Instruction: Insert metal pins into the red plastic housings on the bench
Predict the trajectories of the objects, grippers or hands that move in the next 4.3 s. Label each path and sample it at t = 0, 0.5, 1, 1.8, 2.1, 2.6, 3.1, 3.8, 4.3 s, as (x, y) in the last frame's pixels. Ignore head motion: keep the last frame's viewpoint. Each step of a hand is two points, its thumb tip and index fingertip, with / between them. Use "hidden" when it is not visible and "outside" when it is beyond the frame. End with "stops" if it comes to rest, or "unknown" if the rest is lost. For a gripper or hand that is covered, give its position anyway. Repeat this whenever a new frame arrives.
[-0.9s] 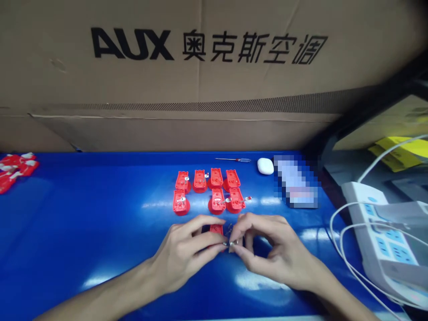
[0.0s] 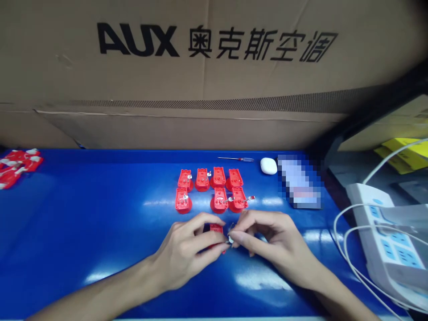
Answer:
red plastic housing: (217, 232) (216, 232) (216, 231) (215, 233) (214, 232) (216, 244) (216, 239) (214, 235) (214, 235)
small metal piece with white tip: (230, 240) (230, 241) (230, 242) (231, 251) (229, 248) (229, 247) (229, 241) (226, 232) (225, 229)
left hand: (224, 246)/(227, 245) (223, 246)/(226, 245) (222, 245)/(230, 243) (223, 247)/(227, 249) (223, 247)/(228, 248) (224, 251)/(227, 241) (220, 245)/(228, 228) (219, 242)/(224, 225) (219, 243)/(224, 226)
right hand: (234, 238)/(234, 242) (233, 239)/(236, 246) (233, 253)/(227, 247) (233, 259)/(228, 254) (232, 256)/(229, 251) (232, 263)/(227, 248) (239, 231)/(238, 232) (236, 227)/(238, 227) (240, 228)/(244, 230)

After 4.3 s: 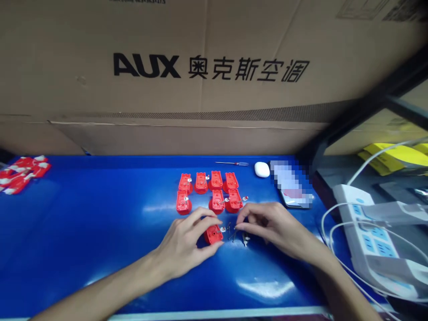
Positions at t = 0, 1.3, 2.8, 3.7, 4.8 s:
thin metal pin: (235, 228) (240, 225) (220, 236) (215, 235) hidden
left hand: (218, 242)/(222, 226) (215, 243)/(220, 223) (214, 242)/(217, 216) (212, 239)/(217, 216) (213, 243)/(213, 229)
right hand: (236, 226)/(240, 230) (245, 229)/(243, 227) (233, 238)/(221, 236) (231, 242)/(214, 233) (239, 253)/(222, 248)

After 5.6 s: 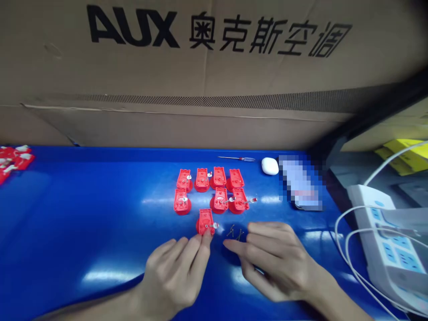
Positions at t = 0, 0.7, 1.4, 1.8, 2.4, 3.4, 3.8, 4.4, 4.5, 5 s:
red plastic housing: (205, 222) (201, 201) stops
small metal piece with white tip: (215, 226) (208, 201) stops
left hand: (202, 247)/(211, 237) (190, 225)/(207, 211) (205, 228)/(208, 225) (211, 234)/(215, 226) (218, 241)/(224, 242) (219, 245)/(228, 232) (219, 246)/(228, 232) (219, 245)/(228, 232) (219, 245)/(228, 232) (216, 242)/(227, 233)
right hand: (245, 254)/(226, 248) (255, 226)/(241, 219) unknown

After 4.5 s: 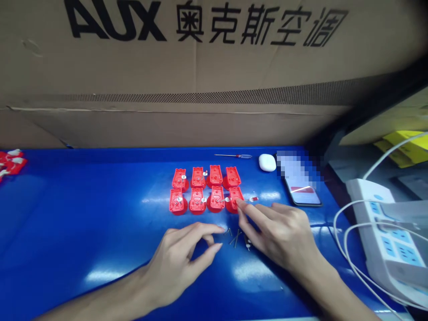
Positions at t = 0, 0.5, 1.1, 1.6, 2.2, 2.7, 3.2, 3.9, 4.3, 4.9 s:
red plastic housing: (215, 175) (215, 175) (215, 175) (213, 170) (253, 175) (262, 197) (251, 257) (212, 250) (210, 249) (209, 246)
red plastic housing: (216, 199) (216, 199) (216, 199) (216, 199) (215, 193) (213, 180) stops
left hand: (216, 245)/(224, 232) (213, 242)/(224, 233) (212, 244)/(224, 235) (214, 249)/(226, 239) (218, 249)/(222, 217) (224, 233)/(223, 198) (211, 234)/(221, 213) (223, 265)/(222, 228) (218, 267)/(223, 227) (218, 258)/(218, 225)
right hand: (242, 212)/(241, 209) (248, 217)/(241, 208) (229, 162)/(227, 163) (214, 157)/(220, 165) (266, 160)/(262, 163) (280, 182)/(275, 187) (259, 240)/(256, 243) (241, 227)/(237, 230) (238, 232)/(240, 236) (232, 232)/(234, 234)

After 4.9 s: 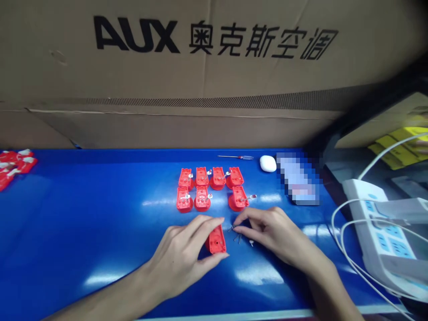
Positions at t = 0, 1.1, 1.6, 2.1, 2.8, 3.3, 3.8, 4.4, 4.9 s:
left hand: (224, 253)/(223, 221) (227, 254)/(225, 227) (215, 237)/(222, 236) (216, 240)/(219, 232) (217, 243)/(223, 235) (213, 240)/(223, 237) (211, 238)/(224, 233) (214, 241)/(225, 238) (217, 244)/(226, 242)
right hand: (236, 229)/(238, 231) (238, 228)/(236, 229) (231, 242)/(221, 239) (229, 247)/(222, 241) (229, 248)/(222, 247) (249, 228)/(252, 228) (238, 244)/(240, 243) (241, 240)/(244, 243) (241, 229)/(242, 228)

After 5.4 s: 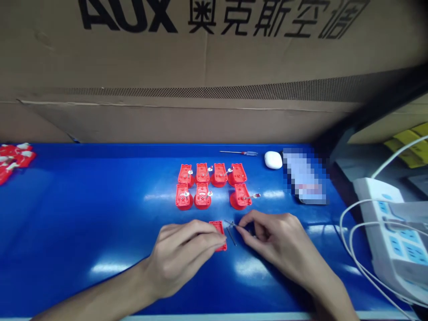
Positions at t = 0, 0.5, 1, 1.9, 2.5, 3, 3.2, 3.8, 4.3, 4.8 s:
red plastic housing: (218, 235) (218, 235) (218, 235) (218, 235) (218, 235) (220, 247) (220, 249) (221, 253) stops
thin metal pin: (231, 224) (237, 228) (233, 237) (236, 235) (237, 236) (231, 240) (228, 244) (226, 248) stops
left hand: (216, 243)/(226, 241) (213, 234)/(221, 233) (214, 234)/(221, 235) (198, 229)/(214, 233) (222, 258)/(215, 214) (227, 259)/(221, 241) (226, 260)/(218, 244) (227, 265)/(217, 247) (227, 267)/(217, 246) (228, 268)/(218, 246)
right hand: (240, 229)/(244, 232) (244, 235)/(244, 235) (237, 242)/(236, 244) (242, 239)/(239, 237) (243, 241)/(239, 240) (235, 241)/(227, 234) (232, 247)/(221, 238) (230, 253)/(220, 248) (222, 256)/(234, 255) (229, 250)/(229, 254)

